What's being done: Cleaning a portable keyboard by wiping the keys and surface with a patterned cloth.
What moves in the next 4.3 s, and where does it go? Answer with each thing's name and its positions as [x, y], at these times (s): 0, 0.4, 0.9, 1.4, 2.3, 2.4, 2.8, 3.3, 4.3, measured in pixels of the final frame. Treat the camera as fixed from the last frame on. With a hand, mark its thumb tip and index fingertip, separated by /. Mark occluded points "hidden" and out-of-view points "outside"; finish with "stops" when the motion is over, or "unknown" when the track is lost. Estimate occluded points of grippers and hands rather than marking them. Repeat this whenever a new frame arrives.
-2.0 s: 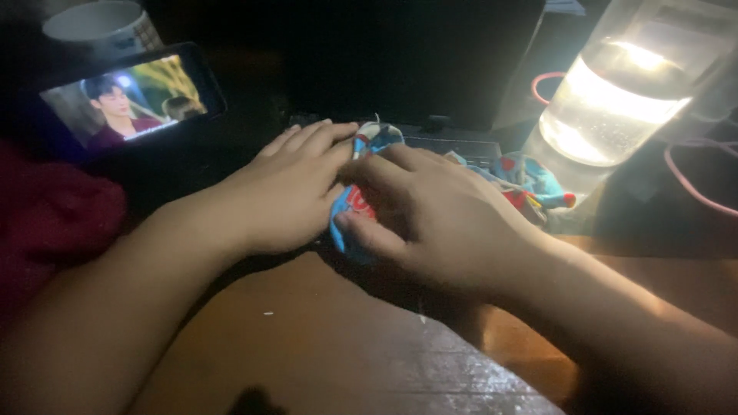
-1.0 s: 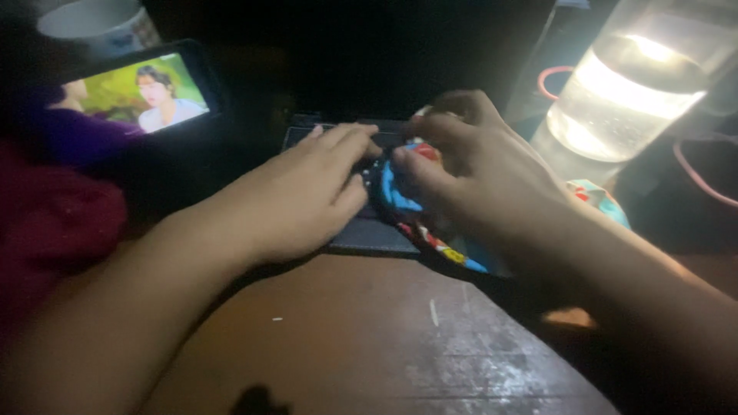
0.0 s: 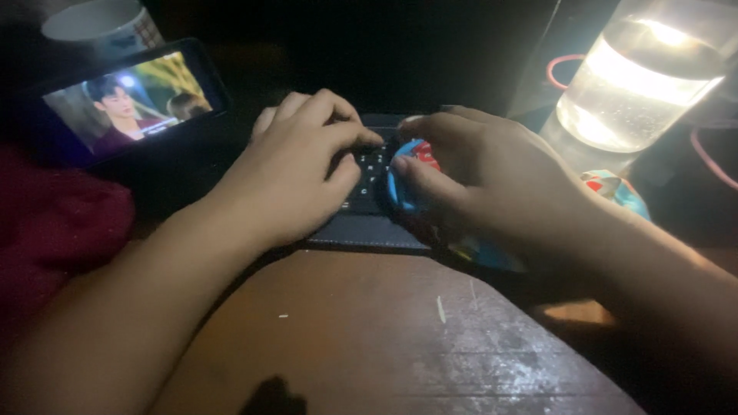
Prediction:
blue patterned cloth: [450, 236] [444, 244] [449, 246] [446, 244] [446, 242] [453, 226] [449, 211] [476, 261] [485, 264]
left hand: [350, 162]/[368, 140] [353, 150]/[360, 147] [356, 147]/[353, 142] [347, 153]/[340, 137] [350, 159]/[333, 136] [351, 157]/[332, 137] [392, 193]/[404, 142] [390, 186]/[404, 140] [360, 168]/[346, 143]
right hand: [405, 168]/[414, 131] [402, 172]/[391, 166] [410, 173]/[398, 154] [410, 167]/[400, 157] [410, 164]/[399, 153] [423, 149]/[419, 141] [429, 141]/[444, 129] [410, 184]/[421, 149] [411, 179]/[432, 172]

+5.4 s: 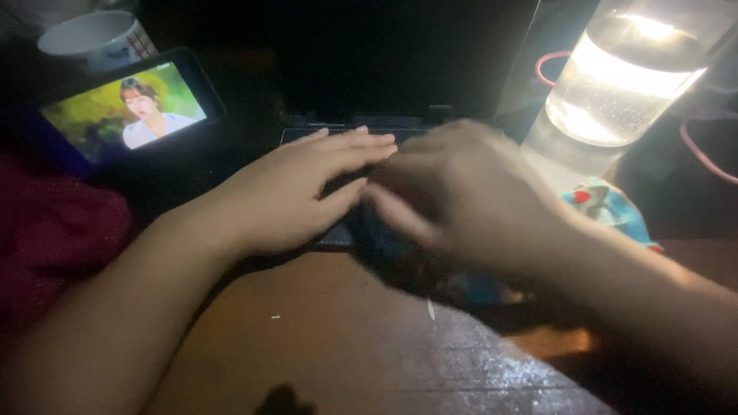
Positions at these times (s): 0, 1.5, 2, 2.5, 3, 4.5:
blue patterned cloth: [461, 277] [400, 223] [384, 243] [448, 300] [443, 274] [416, 248]
left hand: [361, 184]/[388, 146] [359, 181]/[362, 132] [368, 188]/[366, 127] [371, 206]/[379, 128] [372, 211]/[380, 133] [362, 149]/[362, 127]
right hand: [379, 197]/[382, 189] [378, 252]/[378, 164] [375, 284]/[392, 230] [367, 222]/[368, 196] [389, 167]/[386, 198] [367, 167]/[376, 156]

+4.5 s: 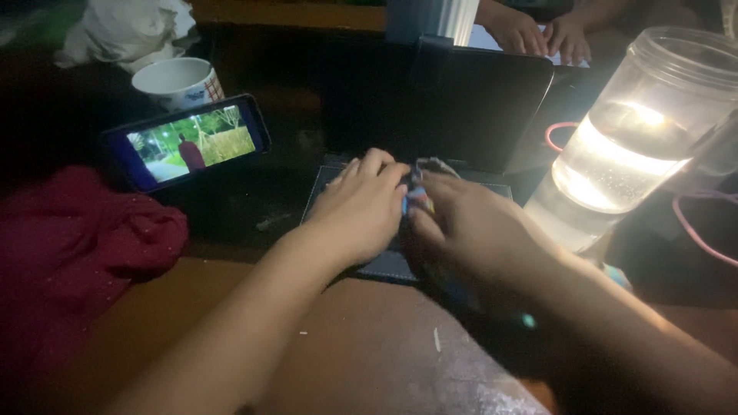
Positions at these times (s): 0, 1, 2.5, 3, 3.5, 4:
blue patterned cloth: [444, 277] [418, 201] [432, 296] [438, 296] [444, 301] [438, 294]
left hand: [399, 190]/[398, 171] [393, 189]/[398, 165] [394, 164]/[398, 166] [397, 166]/[400, 172] [393, 168]/[399, 172] [391, 169]/[395, 173]
right hand: [408, 208]/[412, 197] [414, 201]/[409, 186] [383, 235]/[383, 209] [392, 244]/[381, 205] [398, 250]/[383, 227] [390, 241]/[383, 198]

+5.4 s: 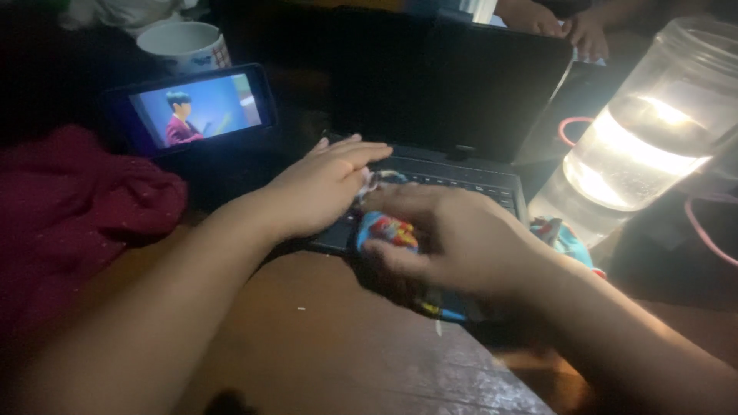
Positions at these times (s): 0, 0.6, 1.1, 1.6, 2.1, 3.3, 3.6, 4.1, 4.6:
blue patterned cloth: [398, 236] [377, 234] [439, 250] [432, 266] [432, 281] [436, 279] [444, 262] [437, 297] [457, 271]
left hand: [366, 169]/[389, 149] [362, 172]/[384, 138] [352, 166]/[389, 151] [351, 165]/[388, 152] [373, 179]/[388, 153] stops
right hand: [379, 252]/[368, 201] [357, 249]/[352, 204] [400, 199]/[415, 167] [387, 214]/[398, 176] [386, 227]/[387, 182] [392, 216]/[393, 174] [407, 197]/[419, 175] [384, 234]/[391, 211] [412, 190]/[433, 188]

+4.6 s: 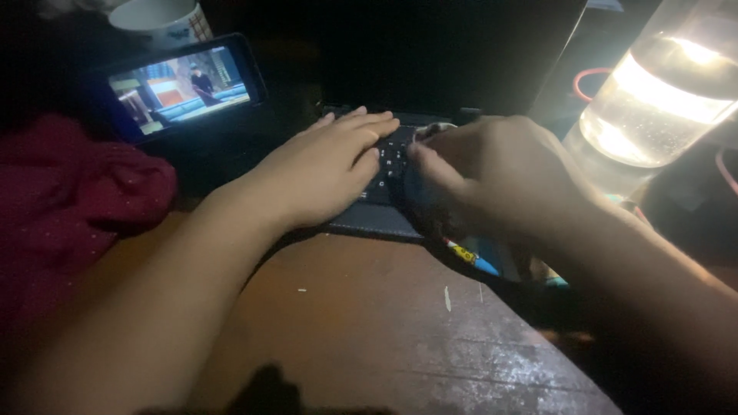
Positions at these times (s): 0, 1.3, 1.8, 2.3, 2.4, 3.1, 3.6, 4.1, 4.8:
blue patterned cloth: [467, 244] [483, 236] [484, 241] [468, 237] [467, 237] [457, 244] [466, 257] [465, 255] [476, 260]
left hand: [374, 155]/[388, 121] [374, 150]/[385, 122] [378, 160]/[389, 119] [376, 161]/[378, 122] [375, 161]/[377, 124] [381, 169]/[387, 139] [389, 172]/[378, 137] [387, 158]/[394, 125] [383, 158]/[389, 121]
right hand: [414, 160]/[436, 157] [423, 152]/[449, 195] [429, 154]/[448, 197] [415, 147]/[416, 134] [413, 152]/[410, 136] [413, 149]/[426, 142] [425, 169]/[444, 199] [415, 193]/[418, 202] [424, 218]/[418, 191]

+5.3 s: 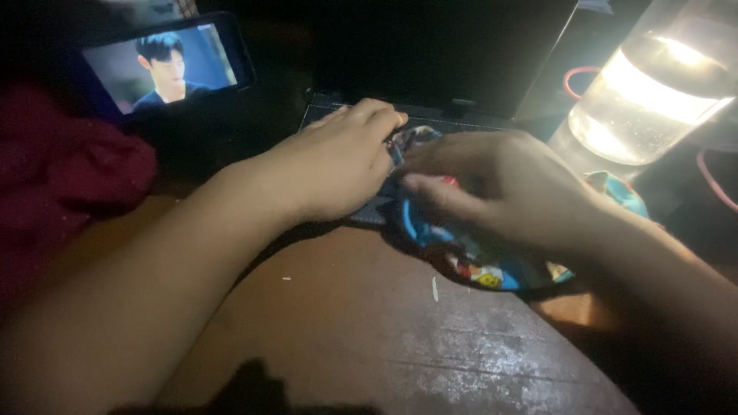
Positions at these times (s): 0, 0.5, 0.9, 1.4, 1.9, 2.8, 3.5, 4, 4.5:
right hand: [420, 189]/[417, 171] [426, 186]/[414, 164] [418, 188]/[405, 166] [416, 186]/[414, 172] [416, 182]/[412, 172] [421, 168]/[419, 153] [413, 181]/[420, 165] [421, 179]/[419, 157] [423, 181]/[422, 152]

